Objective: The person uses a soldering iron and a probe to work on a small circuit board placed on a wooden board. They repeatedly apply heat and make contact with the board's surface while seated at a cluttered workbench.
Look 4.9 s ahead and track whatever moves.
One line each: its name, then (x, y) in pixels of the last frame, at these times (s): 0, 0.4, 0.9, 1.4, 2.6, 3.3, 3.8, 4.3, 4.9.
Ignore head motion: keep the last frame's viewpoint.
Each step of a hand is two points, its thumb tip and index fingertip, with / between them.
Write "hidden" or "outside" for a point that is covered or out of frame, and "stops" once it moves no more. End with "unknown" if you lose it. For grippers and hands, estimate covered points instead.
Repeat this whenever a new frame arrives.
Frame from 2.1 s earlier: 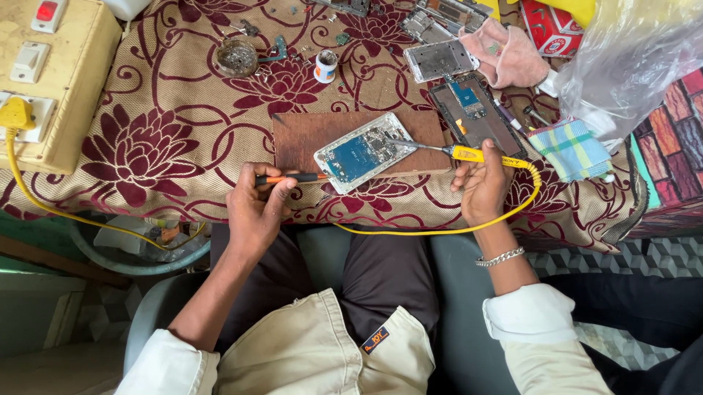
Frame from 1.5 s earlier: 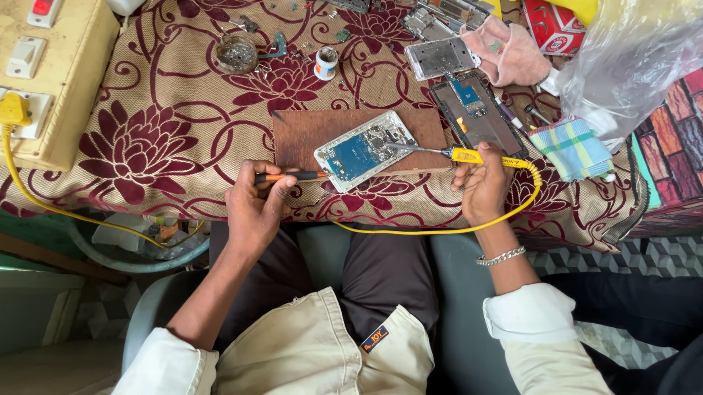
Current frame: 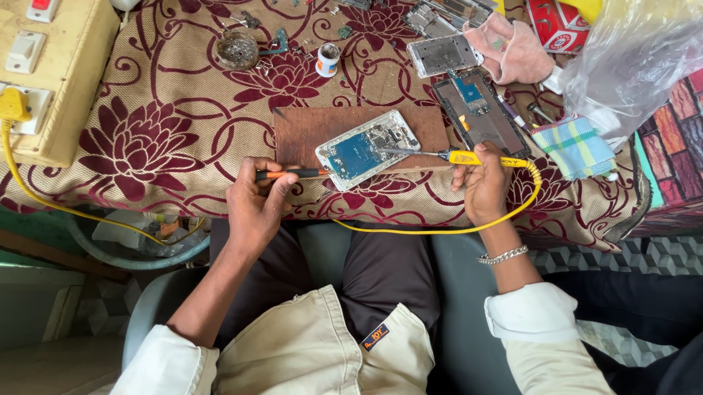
right hand: (482, 144)/(472, 152) (481, 144)/(471, 155) (482, 145)/(472, 155) (487, 145)/(478, 151) (489, 144)/(478, 151) (501, 141)/(478, 153) (494, 143)/(480, 143) stops

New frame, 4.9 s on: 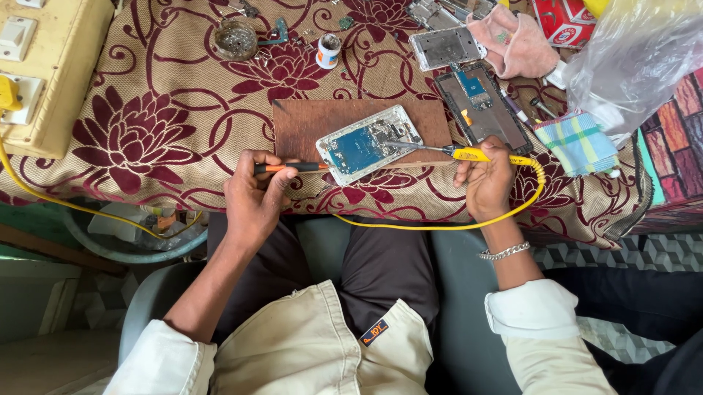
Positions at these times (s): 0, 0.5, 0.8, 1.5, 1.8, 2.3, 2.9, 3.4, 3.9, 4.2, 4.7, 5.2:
right hand: (490, 140)/(480, 145) (489, 141)/(479, 147) (488, 140)/(479, 148) (488, 140)/(479, 149) (488, 140)/(478, 148) (495, 138)/(484, 140) (501, 136)/(486, 136) (507, 133)/(483, 145) stops

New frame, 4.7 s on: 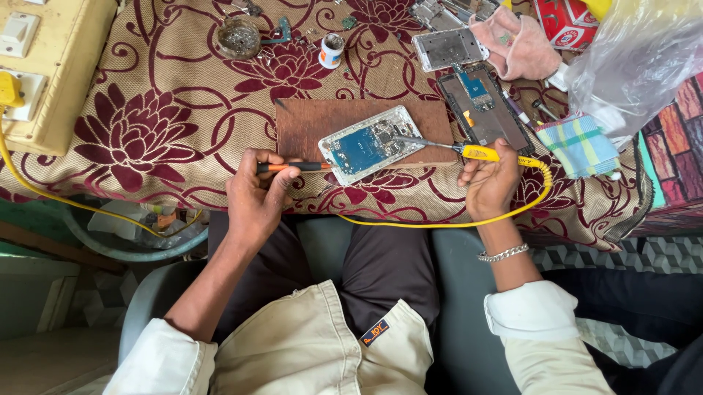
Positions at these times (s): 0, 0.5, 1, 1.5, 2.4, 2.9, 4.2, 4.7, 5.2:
right hand: (506, 137)/(485, 146) (510, 133)/(482, 149) (513, 132)/(483, 147) (512, 133)/(482, 146) (497, 139)/(476, 147) (504, 140)/(474, 139) (500, 142)/(483, 147) (523, 137)/(489, 140) (522, 138)/(488, 143)

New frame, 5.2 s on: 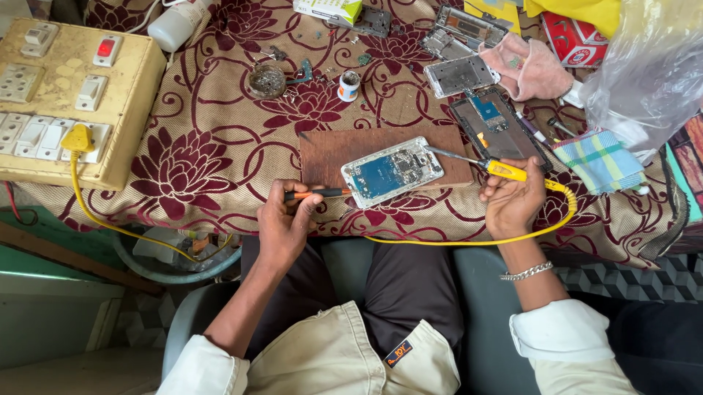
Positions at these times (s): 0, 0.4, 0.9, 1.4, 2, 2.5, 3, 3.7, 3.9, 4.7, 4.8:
yellow soldering iron: (501, 169) (493, 166) (486, 166) (485, 166) (483, 168) (482, 166) (467, 166) (445, 175) (443, 176) (462, 171) (463, 171)
orange and black screwdriver probe: (317, 193) (317, 193) (317, 193) (316, 194) (320, 194) (324, 192) (318, 193) (310, 194) (309, 193) (332, 192) (333, 192)
left hand: (318, 195)/(304, 191) (318, 195)/(303, 191) (317, 195)/(303, 192) (317, 195)/(303, 192) (320, 195)/(306, 191) (325, 193)/(313, 190) (318, 195)/(304, 191) (312, 197)/(297, 194) (311, 196)/(297, 194) (334, 196)/(319, 193) (335, 196)/(320, 192)
right hand: (542, 155)/(508, 161) (537, 156)/(500, 154) (531, 156)/(491, 155) (528, 156)/(491, 156) (529, 158)/(488, 155) (514, 155)/(486, 153) (491, 158)/(467, 162) (459, 180)/(447, 173) (455, 181)/(444, 175) (477, 176)/(463, 172) (478, 175)/(464, 172)

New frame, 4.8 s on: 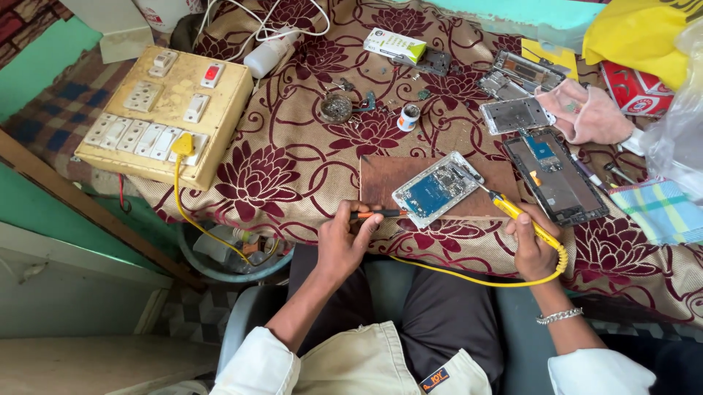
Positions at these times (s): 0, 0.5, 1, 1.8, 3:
yellow soldering iron: (509, 207) (509, 206) (510, 206) (510, 206) (553, 215)
orange and black screwdriver probe: (377, 214) (379, 213) (380, 213) (381, 212) (399, 184)
left hand: (379, 218)/(364, 213) (381, 217)/(367, 211) (381, 217)/(365, 212) (382, 217)/(366, 211) (412, 180)/(400, 181)
right hand: (524, 213)/(509, 209) (526, 213)/(511, 210) (525, 211)/(510, 208) (525, 211)/(511, 209) (574, 219)/(552, 223)

